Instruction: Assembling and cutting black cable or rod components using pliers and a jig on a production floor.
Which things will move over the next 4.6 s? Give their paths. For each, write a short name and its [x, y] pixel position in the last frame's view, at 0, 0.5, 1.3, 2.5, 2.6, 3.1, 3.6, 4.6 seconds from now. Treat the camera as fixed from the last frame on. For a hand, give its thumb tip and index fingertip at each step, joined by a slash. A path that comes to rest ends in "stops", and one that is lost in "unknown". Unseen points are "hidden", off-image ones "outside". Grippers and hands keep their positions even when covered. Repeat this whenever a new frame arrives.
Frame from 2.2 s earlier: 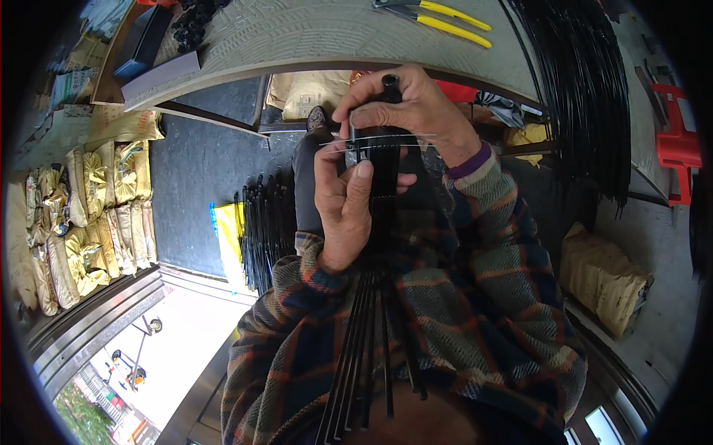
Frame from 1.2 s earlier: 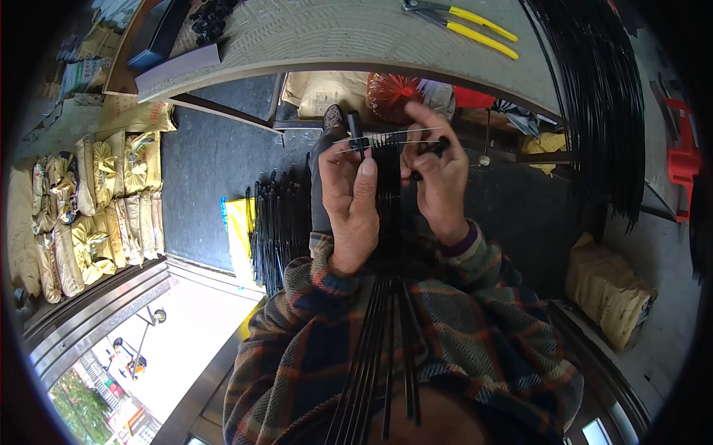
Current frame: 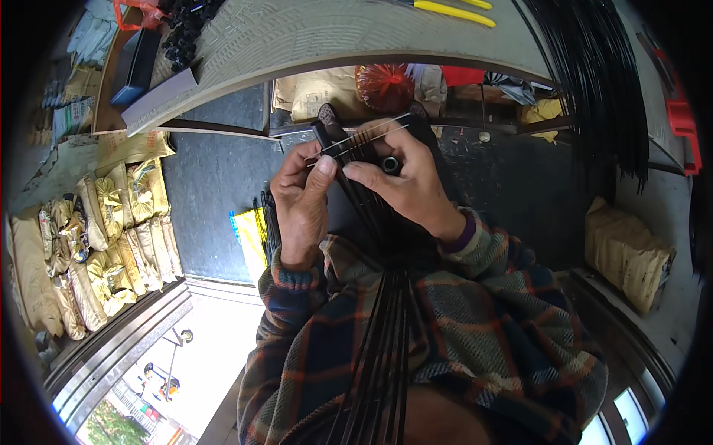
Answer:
bundle of black umbrella ribs with tie wire: [392, 256] [390, 258] [386, 255] [379, 265] [379, 265] [370, 267] [374, 270] [342, 224]
black plastic sleeve tube: [391, 165] [387, 176] [380, 167] [328, 98] [326, 101] [313, 112] [273, 141] [279, 119]
black plastic runner hub: [325, 140] [323, 147] [321, 146] [343, 137] [343, 140] [328, 152] [298, 172] [305, 164]
left hand: [327, 163]/[324, 146] [322, 172]/[322, 154] [319, 169]/[324, 148] [347, 157]/[339, 132] [348, 157]/[338, 131] [331, 169]/[329, 146] [285, 189]/[303, 156] [258, 251]/[280, 171]
right hand: [348, 169]/[349, 145] [342, 181]/[347, 149] [344, 179]/[342, 169] [305, 126]/[321, 87] [304, 131]/[320, 92] [330, 163]/[311, 62] [320, 185]/[322, 175] [309, 177]/[299, 166]

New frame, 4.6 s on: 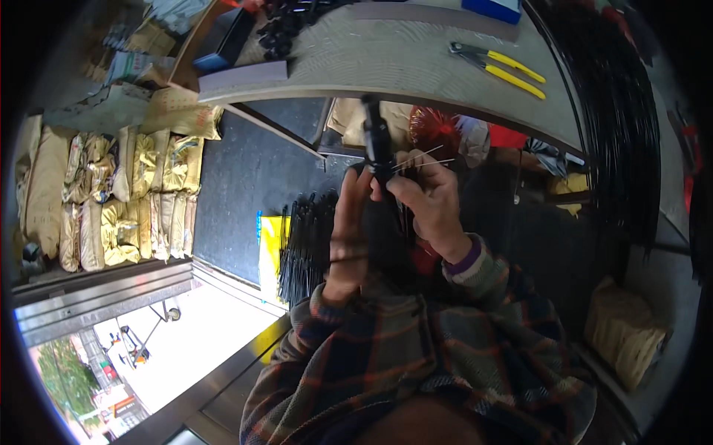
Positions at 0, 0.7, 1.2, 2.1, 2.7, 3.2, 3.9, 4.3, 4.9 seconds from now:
bundle of black umbrella ribs with tie wire: [401, 228] [347, 232] [363, 235] [368, 232] [365, 227] [356, 228] [355, 238] [338, 217] [372, 202]
black plastic sleeve tube: [374, 127] [297, 169] [304, 172] [303, 174] [302, 182] [298, 196] [308, 220] [324, 194] [383, 183]
black plastic runner hub: [384, 170] [327, 191] [335, 195] [336, 198] [335, 202] [334, 210] [343, 228] [351, 206] hidden
yellow-handled cutting pliers: [497, 65] [497, 65] [497, 65] [497, 65] [497, 65] [497, 65] [497, 65] [497, 65] [523, 77]
left hand: [321, 231]/[355, 171] [320, 200]/[316, 182] [324, 207]/[320, 184] [323, 205]/[332, 185] [321, 206]/[331, 186] [319, 211]/[334, 189] [336, 246]/[353, 214] [371, 202]/[359, 184] [409, 205]/[401, 199]
right hand: [386, 181]/[378, 170] [345, 210]/[348, 196] [344, 210]/[348, 202] [351, 210]/[352, 201] [352, 217]/[359, 208] [349, 222]/[353, 215] [357, 234]/[358, 200] [384, 215]/[369, 180] [503, 102]/[501, 102]

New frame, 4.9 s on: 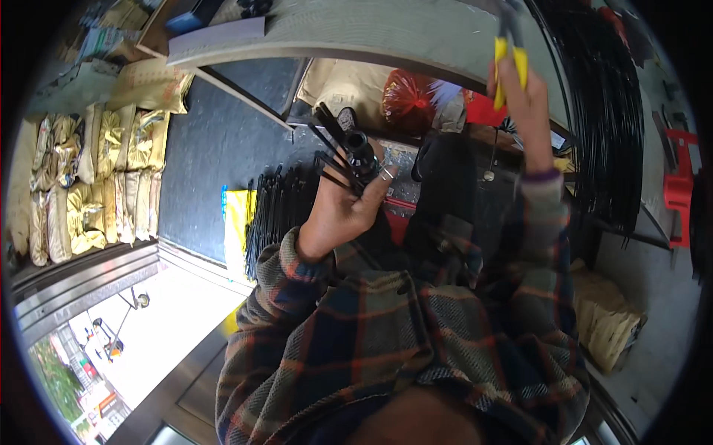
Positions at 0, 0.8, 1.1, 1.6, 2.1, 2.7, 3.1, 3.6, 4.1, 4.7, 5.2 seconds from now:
bundle of black umbrella ribs with tie wire: [345, 169] [375, 177] [374, 175] [358, 269] [348, 261] [359, 250] [346, 233] [310, 220] [296, 213] [296, 206] [296, 234]
black plastic sleeve tube: [358, 148] [397, 165] [390, 166] [382, 261] [369, 249] [375, 231] [359, 210] [307, 201] [293, 197] [290, 184] [304, 221]
yellow-handled cutting pliers: [510, 50] [468, 178] [454, 189] [452, 262] [450, 251] [446, 220] [432, 206] [400, 141] [390, 143] [412, 184] [420, 230]
left hand: [385, 173]/[377, 165] [392, 191]/[386, 170] [393, 189]/[384, 169] [399, 282]/[420, 230] [398, 281]/[415, 226] [414, 255]/[416, 204] [408, 243]/[389, 172] [368, 203]/[339, 148] [356, 199]/[326, 135] [355, 193]/[325, 128] [369, 248]/[375, 199]
right hand: [486, 73]/[483, 74] [469, 149]/[471, 157] [461, 176]/[464, 172] [481, 284]/[463, 240] [474, 268]/[452, 231] [468, 225]/[459, 204] [446, 220]/[439, 201] [363, 207]/[374, 163] [379, 197]/[381, 182] [410, 180]/[408, 157] [431, 268]/[411, 204]

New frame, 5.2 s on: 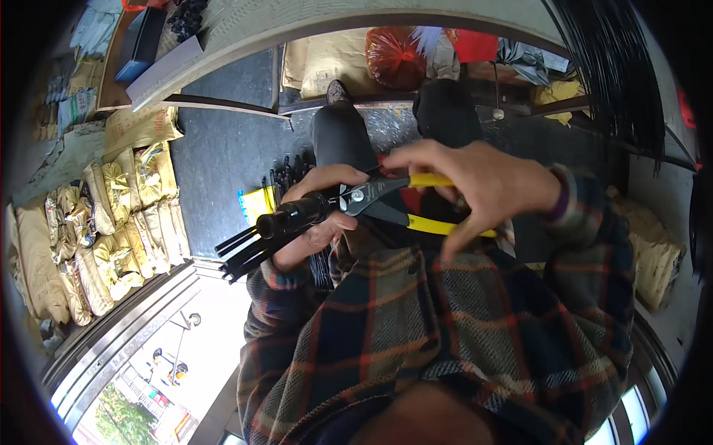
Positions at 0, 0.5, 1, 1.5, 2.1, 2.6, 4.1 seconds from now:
bundle of black umbrella ribs with tie wire: [278, 236] [280, 225] [278, 207] [252, 152] [250, 188] [263, 163] [264, 220]
black plastic sleeve tube: [283, 220] [282, 210] [285, 183] [267, 115] [243, 151] [234, 148] [281, 176]
yellow-handled cutting pliers: [407, 202] [401, 176] [393, 163] [363, 191] [365, 144] outside [366, 99]
left hand: [361, 231]/[355, 176] [357, 222]/[348, 168] [312, 199]/[330, 147] [241, 168]/[326, 133] [244, 187]/[299, 149] [233, 165]/[270, 123] [275, 212]/[315, 164]
right hand: [437, 240]/[397, 171] [440, 190]/[414, 158] [423, 162]/[408, 145] [395, 215]/[386, 220] [384, 166]/[352, 123] [339, 33]/[342, 18] [313, 188]/[321, 159]

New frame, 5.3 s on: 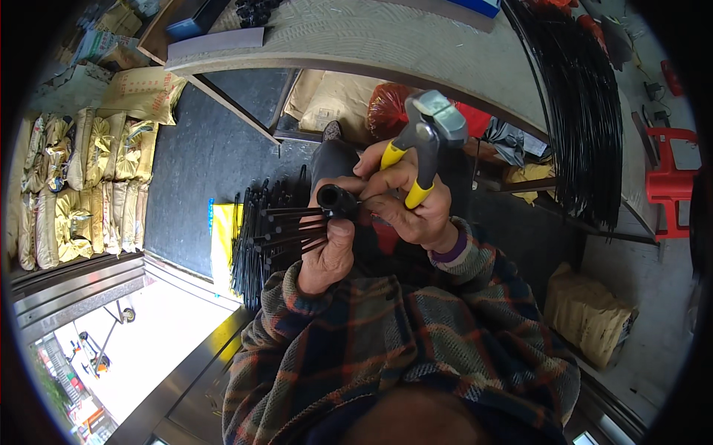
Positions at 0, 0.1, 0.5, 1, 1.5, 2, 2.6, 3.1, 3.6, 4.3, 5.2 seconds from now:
bundle of black umbrella ribs with tie wire: [310, 226] [309, 225] [283, 204] [306, 205] [300, 207] [293, 214] [308, 180] [362, 177] [407, 167] [380, 196] [318, 143]
black plastic sleeve tube: [333, 199] [335, 198] [284, 171] [323, 172] [317, 175] [312, 192] [312, 153] [218, 141] hidden hidden hidden
yellow-handled cutting pliers: [418, 147] [420, 147] [386, 169] [411, 171] [403, 174] [409, 201] [423, 88] [452, 48] stops
left hand: [346, 223]/[360, 185] [349, 221]/[361, 183] [295, 194]/[335, 172] [330, 198]/[352, 169] [322, 202]/[350, 171] [305, 218]/[354, 191] [321, 177]/[337, 143] [210, 160]/[244, 127] [412, 184]/[407, 144] [388, 204]/[391, 185] [329, 150]/[324, 128]
right hand: [365, 206]/[365, 193] [363, 204]/[365, 193] [403, 176]/[393, 163] [436, 164]/[429, 144] [430, 174]/[424, 156] [435, 220]/[422, 208] [433, 109]/[438, 83] [408, 225]/[389, 178] [396, 168]/[395, 166] [389, 217]/[408, 192] [304, 25]/[305, 17]

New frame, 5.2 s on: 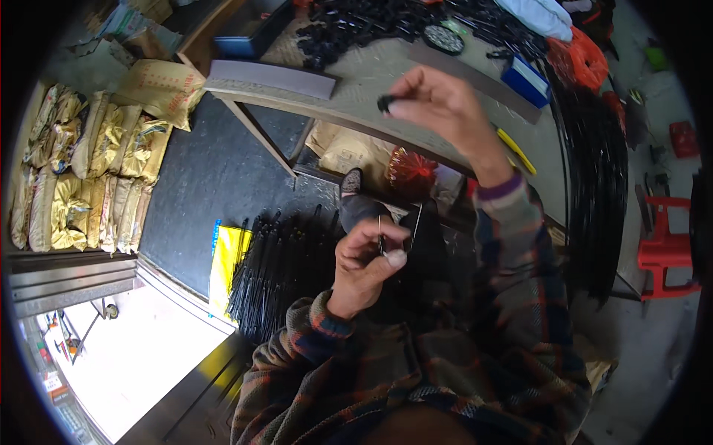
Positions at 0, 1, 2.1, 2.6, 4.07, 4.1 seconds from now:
bundle of black umbrella ribs with tie wire: [394, 247] [506, 256] [467, 287] [442, 295] [412, 299] [410, 299]
black plastic ring cap: [387, 105] [516, 238] [467, 274] [440, 286] [386, 300] [385, 302]
left hand: [404, 255]/[402, 234] [506, 263]/[507, 239] [461, 291]/[461, 260] [437, 305]/[440, 276] [402, 307]/[395, 266] [400, 310]/[393, 269]
right hand: [391, 107]/[389, 93] [513, 258]/[525, 239] [457, 298]/[466, 280] [433, 316]/[446, 289] [416, 290]/[428, 276] [414, 288]/[423, 273]

